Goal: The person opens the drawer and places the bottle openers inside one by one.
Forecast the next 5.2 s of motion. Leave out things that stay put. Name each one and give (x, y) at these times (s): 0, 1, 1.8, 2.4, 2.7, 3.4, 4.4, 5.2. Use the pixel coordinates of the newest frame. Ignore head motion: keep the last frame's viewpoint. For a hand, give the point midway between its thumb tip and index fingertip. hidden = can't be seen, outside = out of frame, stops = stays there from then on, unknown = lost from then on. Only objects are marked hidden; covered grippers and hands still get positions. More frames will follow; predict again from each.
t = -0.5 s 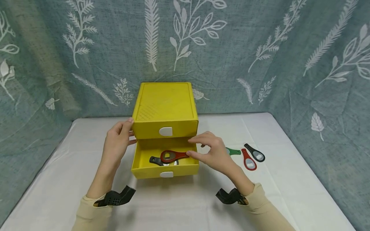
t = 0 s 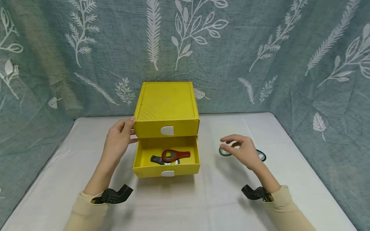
green bottle opener: (228, 151) (230, 151) (229, 151) (228, 151) (227, 151) (225, 149) (226, 138) (205, 142)
right hand: (213, 143) (227, 148) (227, 151) (226, 151) (225, 151) (223, 149) (226, 141) (207, 143)

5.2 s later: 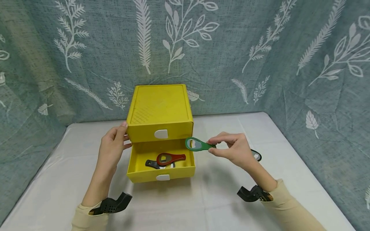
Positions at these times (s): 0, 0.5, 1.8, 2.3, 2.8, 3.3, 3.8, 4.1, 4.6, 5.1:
green bottle opener: (199, 145) (175, 151) (161, 166) stops
right hand: (201, 146) (179, 150) (183, 153) (177, 171) (163, 176) (158, 177) (158, 177) (158, 175) stops

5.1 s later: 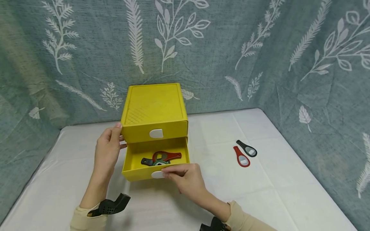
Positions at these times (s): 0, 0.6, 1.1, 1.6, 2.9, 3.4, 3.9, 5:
yellow drawer with white handle: (156, 160) (157, 154) (158, 149) stops
right hand: (157, 171) (158, 160) (157, 149) (156, 146) (166, 158) (164, 159) (159, 159) (158, 159)

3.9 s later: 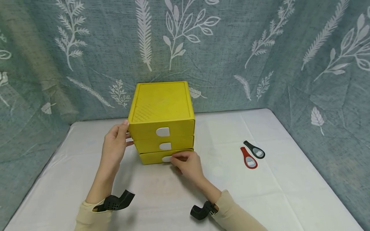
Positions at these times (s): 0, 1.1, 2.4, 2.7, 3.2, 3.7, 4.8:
yellow drawer with white handle: (166, 157) (166, 158) (166, 162) (166, 164) (166, 166) (165, 169) (167, 171)
right hand: (164, 157) (163, 157) (164, 166) (164, 170) (164, 173) (164, 180) (172, 185)

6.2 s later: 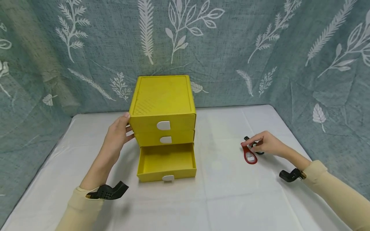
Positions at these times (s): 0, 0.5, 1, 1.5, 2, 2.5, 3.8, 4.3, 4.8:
red bottle opener: (249, 154) (248, 155) (243, 156) (235, 156) (234, 155) (232, 153) (214, 152) (206, 153) (190, 153)
right hand: (238, 147) (237, 149) (235, 150) (232, 153) (231, 152) (231, 151) (214, 150) (207, 151) (192, 152)

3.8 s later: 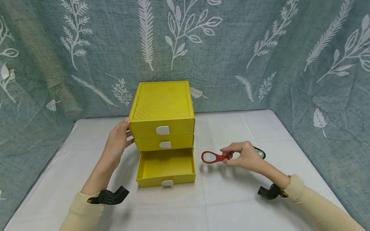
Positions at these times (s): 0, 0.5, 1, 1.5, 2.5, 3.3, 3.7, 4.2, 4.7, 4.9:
red bottle opener: (214, 157) (206, 158) (190, 158) (170, 158) (164, 172) stops
black bottle opener: (258, 151) (258, 151) (258, 151) (258, 151) (258, 151) (258, 151) (258, 151) (253, 155) (250, 154) (248, 154)
right hand: (214, 156) (206, 156) (191, 157) (173, 156) (165, 161) (209, 145) (239, 144) (247, 147) (244, 151) (244, 152)

